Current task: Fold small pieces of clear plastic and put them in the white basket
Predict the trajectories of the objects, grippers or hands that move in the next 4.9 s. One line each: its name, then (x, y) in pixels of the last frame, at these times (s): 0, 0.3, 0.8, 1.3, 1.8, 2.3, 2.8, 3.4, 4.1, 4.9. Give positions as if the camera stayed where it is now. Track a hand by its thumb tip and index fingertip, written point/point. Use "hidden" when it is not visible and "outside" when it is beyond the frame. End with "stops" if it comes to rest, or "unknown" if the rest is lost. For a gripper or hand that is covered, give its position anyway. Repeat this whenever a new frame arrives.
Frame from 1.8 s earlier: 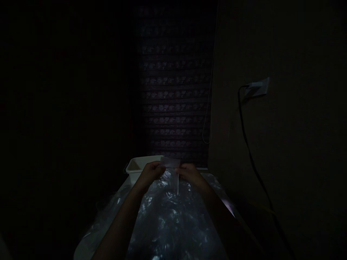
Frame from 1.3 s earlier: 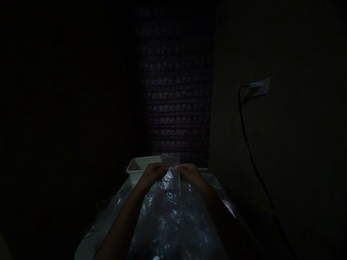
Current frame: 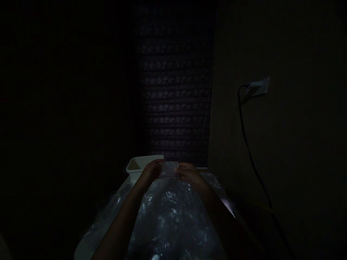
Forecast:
small clear plastic piece: (170, 170) (171, 166) (170, 170) (172, 174) (173, 177) (173, 176) (173, 176) (173, 176) (174, 171) (171, 166)
left hand: (161, 165)/(165, 160) (169, 170)/(167, 163) (167, 171)/(166, 163) (169, 172)/(168, 167) (169, 173)/(168, 169) (170, 173)/(168, 169) (169, 173)/(167, 166) (170, 172)/(168, 165) (173, 178)/(168, 179) (169, 175)/(165, 171)
right hand: (176, 169)/(175, 168) (176, 166)/(175, 165) (177, 167)/(176, 165) (176, 167)/(175, 170) (177, 166)/(176, 167) (179, 164)/(178, 167) (179, 164)/(178, 168) (179, 165)/(178, 169) (181, 162)/(180, 162) (177, 174)/(176, 170)

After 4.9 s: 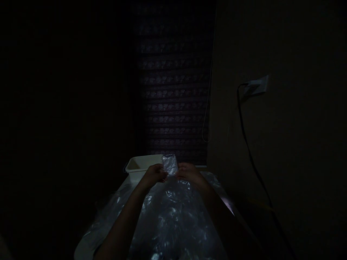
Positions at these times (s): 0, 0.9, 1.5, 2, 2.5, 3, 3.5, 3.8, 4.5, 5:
small clear plastic piece: (170, 165) (170, 165) (170, 163) (172, 166) (171, 168) (171, 170) (171, 172) (170, 175) (172, 174) (172, 172)
left hand: (169, 174)/(165, 170) (167, 176)/(163, 167) (167, 173)/(162, 166) (169, 176)/(165, 167) (170, 173)/(171, 170) (167, 170)/(165, 166) (168, 169)/(169, 166) (168, 171)/(168, 169) (166, 167)/(165, 165) (168, 166)/(169, 166)
right hand: (176, 173)/(175, 169) (176, 171)/(177, 166) (178, 169)/(179, 163) (178, 167)/(178, 168) (177, 168)/(177, 169) (177, 168)/(177, 170) (177, 167)/(177, 169) (176, 170)/(175, 170) (177, 171)/(178, 171) (176, 163)/(175, 167)

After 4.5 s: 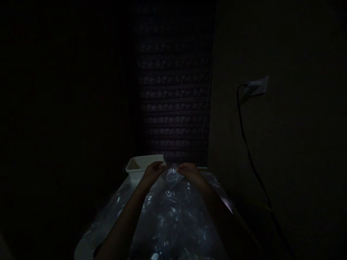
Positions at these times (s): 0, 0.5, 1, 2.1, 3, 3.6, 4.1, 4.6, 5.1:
small clear plastic piece: (172, 174) (172, 172) (172, 170) (173, 171) (170, 168) (174, 166) stops
left hand: (167, 167)/(165, 165) (168, 166)/(169, 167) (166, 160)/(166, 170) (165, 162)/(166, 169) (163, 163)/(164, 164) (163, 159)/(165, 161) (163, 160)/(165, 160) (163, 160)/(165, 162) (166, 159)/(168, 161)
right hand: (177, 171)/(178, 171) (177, 163)/(175, 167) (178, 160)/(180, 169) (178, 161)/(178, 169) (177, 161)/(177, 169) (183, 161)/(180, 167) (182, 159)/(182, 168) (182, 159)/(181, 168) (178, 162)/(176, 159)

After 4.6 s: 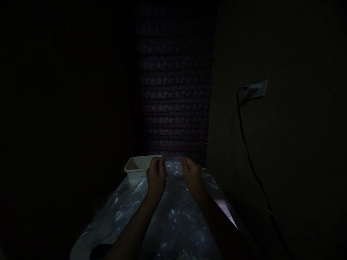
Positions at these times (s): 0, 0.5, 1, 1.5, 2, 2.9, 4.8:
small clear plastic piece: (174, 167) (174, 166) (175, 172) (173, 165) (170, 165) (182, 171) hidden
white plastic basket: (144, 167) (144, 167) (144, 167) (146, 164) (144, 166) (193, 173) (140, 166)
left hand: (163, 160)/(165, 163) (166, 160)/(168, 161) (171, 165)/(173, 168) (134, 163)/(130, 164) (127, 174)/(125, 170) (171, 188)/(171, 181) (128, 173)/(127, 171)
right hand: (182, 160)/(181, 168) (178, 163)/(176, 159) (178, 168)/(177, 169) (178, 162)/(176, 164) (174, 162)/(172, 163) (184, 167)/(182, 168) (180, 167)/(177, 168)

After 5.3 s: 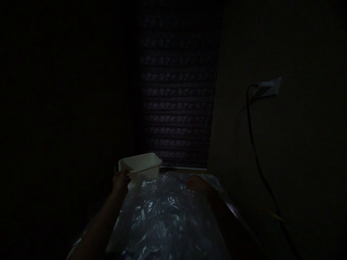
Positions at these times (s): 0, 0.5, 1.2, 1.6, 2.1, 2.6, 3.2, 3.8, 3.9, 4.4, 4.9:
small clear plastic piece: hidden (176, 181) (173, 168) (171, 169) (170, 166) (170, 165) (171, 167) (173, 164) (174, 164) (175, 163) (178, 166)
left hand: (130, 171)/(128, 171) (166, 178)/(166, 177) (165, 163)/(167, 159) (160, 160)/(161, 154) (159, 156)/(156, 149) (157, 156)/(153, 148) (158, 156)/(155, 149) (158, 158)/(160, 159) (157, 158)/(159, 158) (157, 157)/(159, 157) (159, 158)/(162, 160)
right hand: (188, 187)/(188, 188) (191, 182)/(188, 184) (189, 171)/(188, 160) (183, 167)/(180, 159) (185, 164)/(184, 168) (189, 160)/(185, 163) (190, 160)/(187, 162) (191, 160)/(187, 162) (191, 159)/(187, 161) (194, 159)/(189, 160) (196, 157)/(192, 158)

